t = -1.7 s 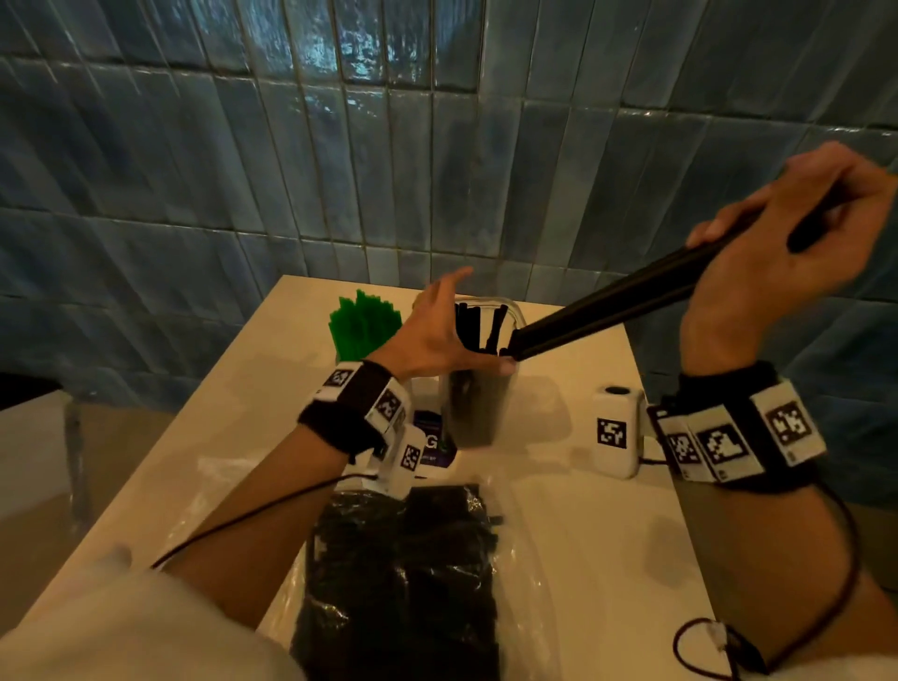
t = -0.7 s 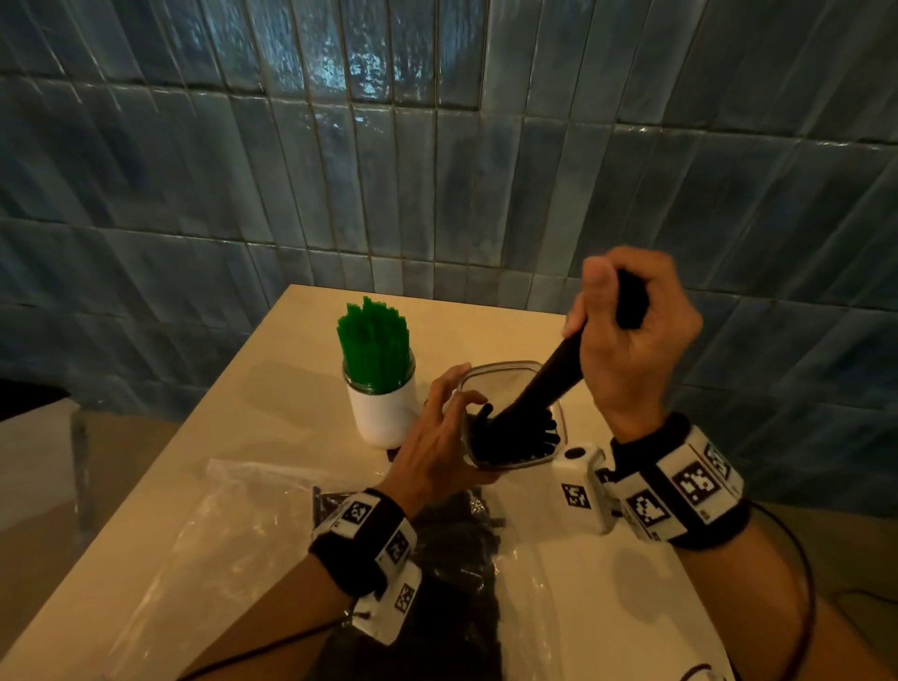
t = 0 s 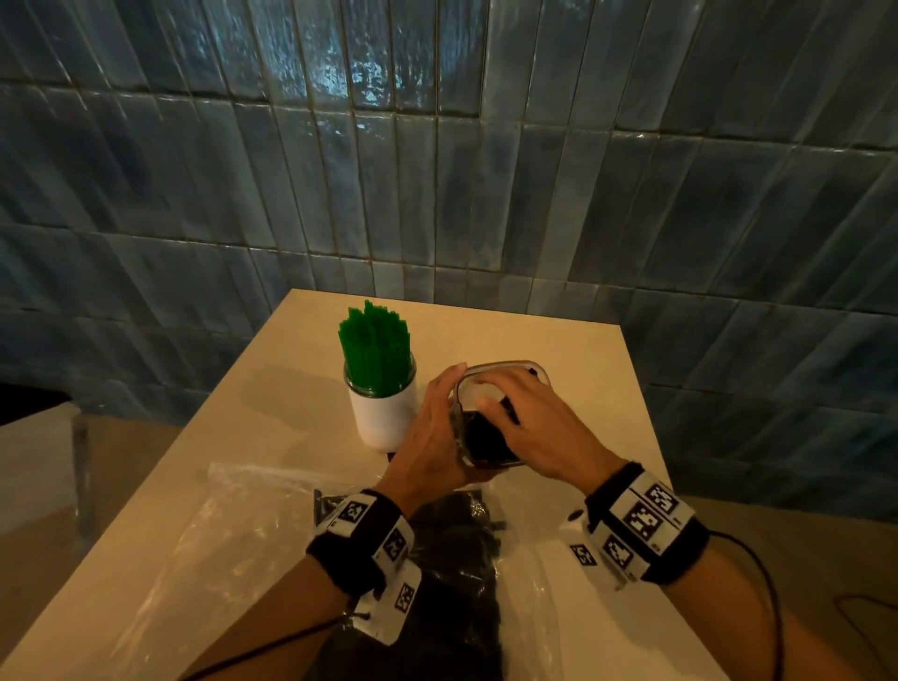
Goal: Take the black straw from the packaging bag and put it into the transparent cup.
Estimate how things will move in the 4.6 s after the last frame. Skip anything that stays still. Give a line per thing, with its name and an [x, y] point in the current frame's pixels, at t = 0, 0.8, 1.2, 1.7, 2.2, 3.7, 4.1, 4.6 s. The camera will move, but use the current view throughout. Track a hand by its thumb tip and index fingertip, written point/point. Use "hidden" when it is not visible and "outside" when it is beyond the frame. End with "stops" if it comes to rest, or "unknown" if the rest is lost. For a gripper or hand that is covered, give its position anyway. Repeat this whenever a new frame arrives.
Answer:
transparent plastic cup: [494, 420] [494, 380] [480, 384] stops
clear plastic bag of straws: [358, 590] [358, 590] [358, 590] [351, 587] [353, 596] [352, 593] [353, 596] [335, 536]
bunch of black straws: hidden hidden hidden hidden [432, 551] [533, 562] [575, 505] [492, 483]
left hand: [509, 467]/[466, 367] [482, 410]/[450, 333] [457, 502]/[433, 453] [494, 645]/[461, 524] [481, 572]/[484, 528] [476, 570]/[484, 544] [503, 579]/[457, 479] [496, 506]/[487, 489]
right hand: [477, 396]/[472, 379] [455, 381]/[460, 346] [458, 386]/[467, 339] [525, 533]/[509, 534] [498, 547]/[481, 533] [606, 575]/[596, 559] [657, 519]/[641, 511] [447, 469]/[468, 424]

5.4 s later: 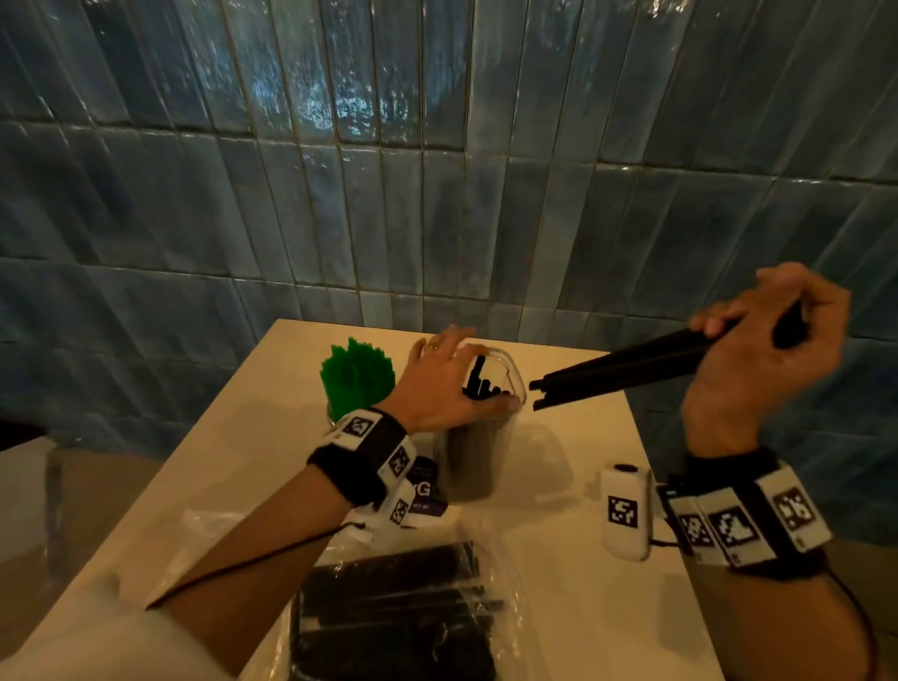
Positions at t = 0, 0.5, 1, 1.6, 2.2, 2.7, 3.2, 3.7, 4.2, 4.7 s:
transparent plastic cup: [481, 424] [496, 430] [504, 456] [499, 469] [501, 486] [500, 484] [495, 486] [504, 497] [493, 466] [476, 423]
bunch of black straws: [659, 359] [610, 355] [519, 426] hidden hidden hidden hidden hidden hidden hidden
left hand: [511, 401]/[489, 345] [517, 455]/[490, 376] [528, 511]/[492, 407] [514, 510]/[458, 419] [517, 556]/[456, 434] [499, 513]/[509, 482] [494, 497]/[505, 466] [529, 558]/[480, 439] [516, 525]/[458, 411] [483, 421]/[445, 353]
right hand: [792, 266]/[776, 277] [725, 273]/[718, 280] [525, 375]/[514, 383] [445, 504]/[430, 456] [452, 524]/[428, 479] [449, 494]/[435, 456] [454, 488]/[451, 444] [485, 518]/[471, 489] [461, 455]/[465, 421] [443, 398]/[446, 365]

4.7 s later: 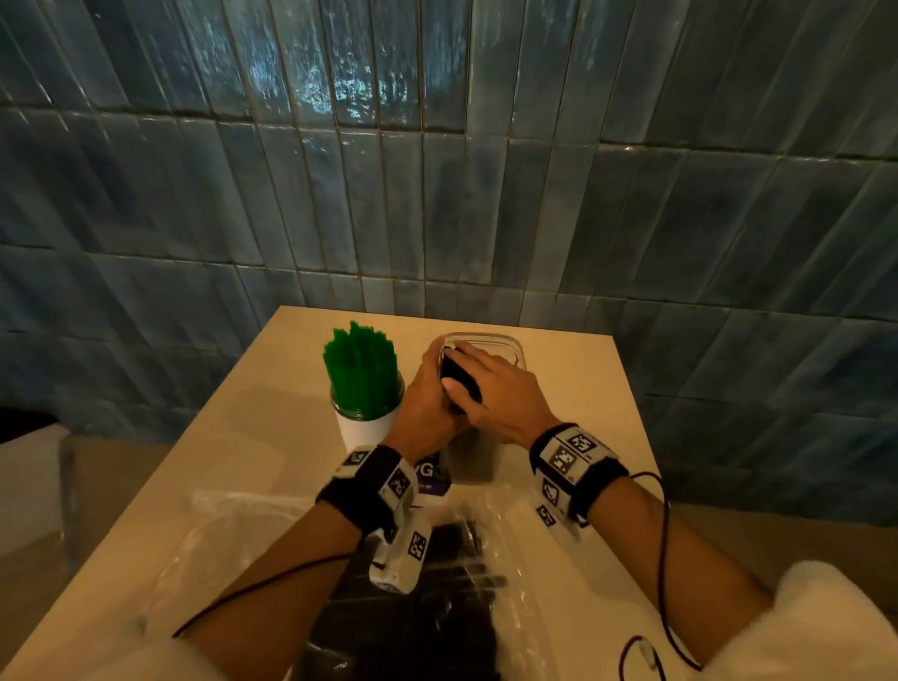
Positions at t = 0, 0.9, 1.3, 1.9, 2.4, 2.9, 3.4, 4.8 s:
transparent plastic cup: [477, 404] [460, 411] [460, 416] [460, 416] [460, 416] [460, 416] [460, 416] [465, 407]
clear plastic bag of straws: [372, 597] [372, 597] [327, 633] [319, 637] [318, 633] [318, 630] [339, 525] [339, 525]
bunch of black straws: hidden hidden [405, 551] [391, 563] [436, 556] [612, 550] [470, 558] [559, 276]
left hand: [484, 402]/[446, 335] [460, 428]/[407, 363] outside/[408, 592] outside/[402, 585] outside/[407, 589] outside/[405, 588] [420, 562]/[414, 544] [514, 395]/[483, 377]
right hand: [444, 378]/[447, 347] [501, 416]/[495, 377] [505, 576]/[493, 546] [448, 558]/[447, 539] [492, 565]/[497, 563] [680, 633]/[672, 617] [488, 612]/[489, 557] [617, 165]/[608, 181]

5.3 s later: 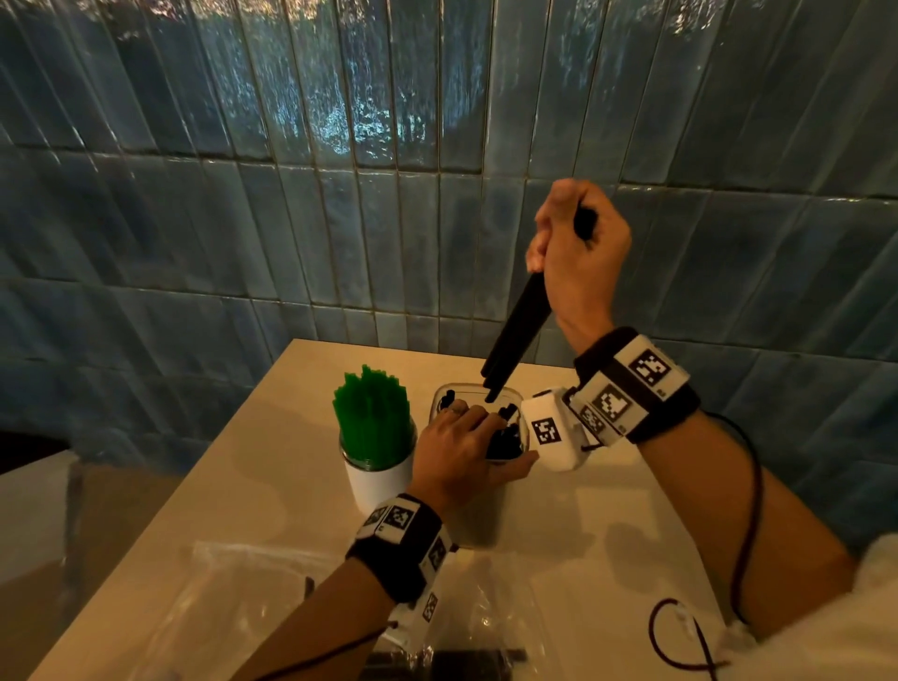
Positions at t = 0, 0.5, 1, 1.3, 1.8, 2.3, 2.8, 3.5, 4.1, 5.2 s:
clear plastic bag of straws: [344, 621] [344, 621] [344, 621] [344, 621] [344, 621] outside outside outside outside outside
bunch of black straws: [530, 309] [494, 387] hidden hidden hidden hidden hidden hidden hidden hidden
bunch of black straws: hidden hidden hidden hidden hidden [422, 676] outside [433, 673] [596, 637] [513, 619]
left hand: [532, 452]/[499, 430] [537, 454]/[502, 430] [527, 457]/[465, 395] [522, 461]/[450, 389] [444, 561]/[394, 490] [327, 634]/[324, 634] [337, 646]/[313, 602] outside/[402, 635] outside/[400, 635] [532, 660]/[527, 628]
right hand: [551, 189]/[544, 210] [478, 329]/[466, 364] [483, 402]/[468, 382] [468, 415]/[462, 372] [586, 516]/[578, 502] outside/[485, 640] outside/[463, 666] outside/[483, 660] [671, 665]/[642, 632] [492, 586]/[503, 520]

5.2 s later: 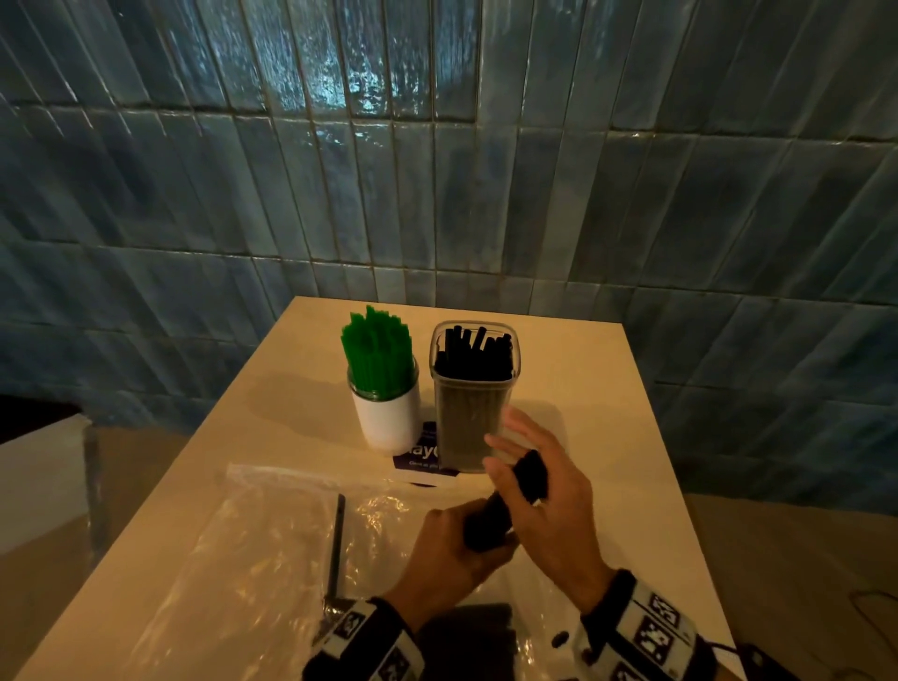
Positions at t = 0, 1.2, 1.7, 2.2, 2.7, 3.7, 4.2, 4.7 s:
bunch of black straws: [505, 501] [578, 276] [543, 294] [501, 319] [474, 343] hidden hidden hidden
left hand: [522, 540]/[518, 517] [497, 379]/[487, 367] [498, 390]/[486, 375] [498, 389]/[485, 374] [498, 386]/[485, 371] [501, 357]/[480, 310] [497, 351]/[461, 313] [492, 382]/[453, 319]
right hand: [487, 464]/[497, 416] [660, 166]/[653, 181] [596, 189]/[605, 202] [485, 260]/[502, 261] [471, 344]/[461, 279] [496, 356]/[492, 324] [493, 354]/[482, 326] [535, 378]/[533, 338]

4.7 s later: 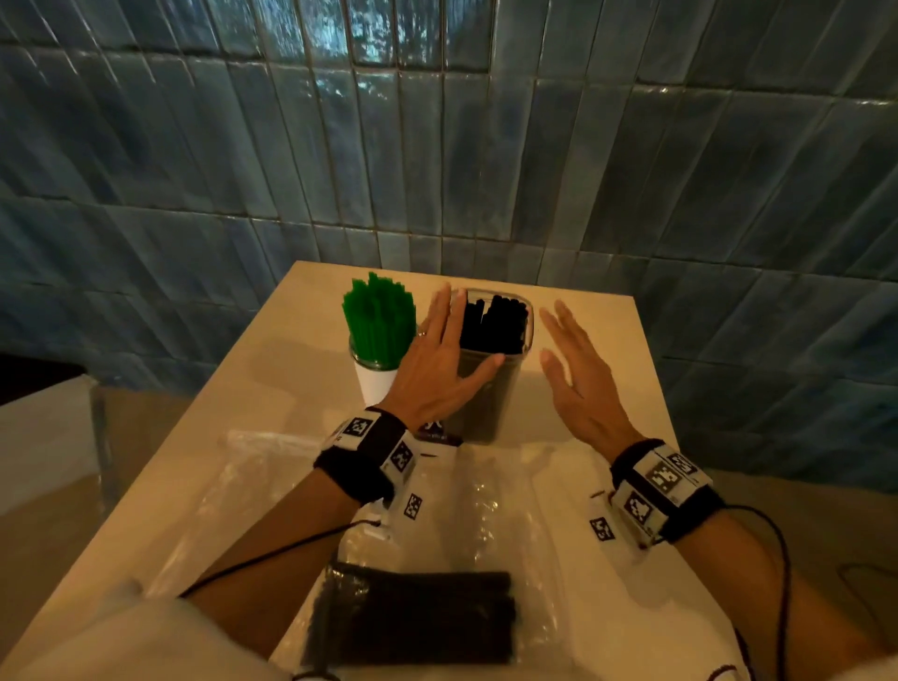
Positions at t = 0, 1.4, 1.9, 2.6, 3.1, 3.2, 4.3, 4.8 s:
clear plastic bag of straws: [372, 562] [357, 564] [355, 565] [350, 564] stops
bunch of black straws: hidden [418, 549] [420, 546] [545, 518] [591, 496] [550, 518] [672, 208] [542, 211]
left hand: [500, 354]/[460, 287] outside/[449, 653] outside/[458, 620] [450, 657]/[457, 563] [511, 598]/[492, 473] [521, 565]/[509, 466] [500, 299]/[493, 279] [501, 335]/[484, 323]
right hand: [545, 351]/[544, 309] [479, 563]/[475, 530] [479, 551]/[478, 520] [591, 540]/[600, 538] [640, 526]/[659, 521] [586, 535]/[601, 521] [806, 67]/[804, 62] [623, 105]/[617, 103]

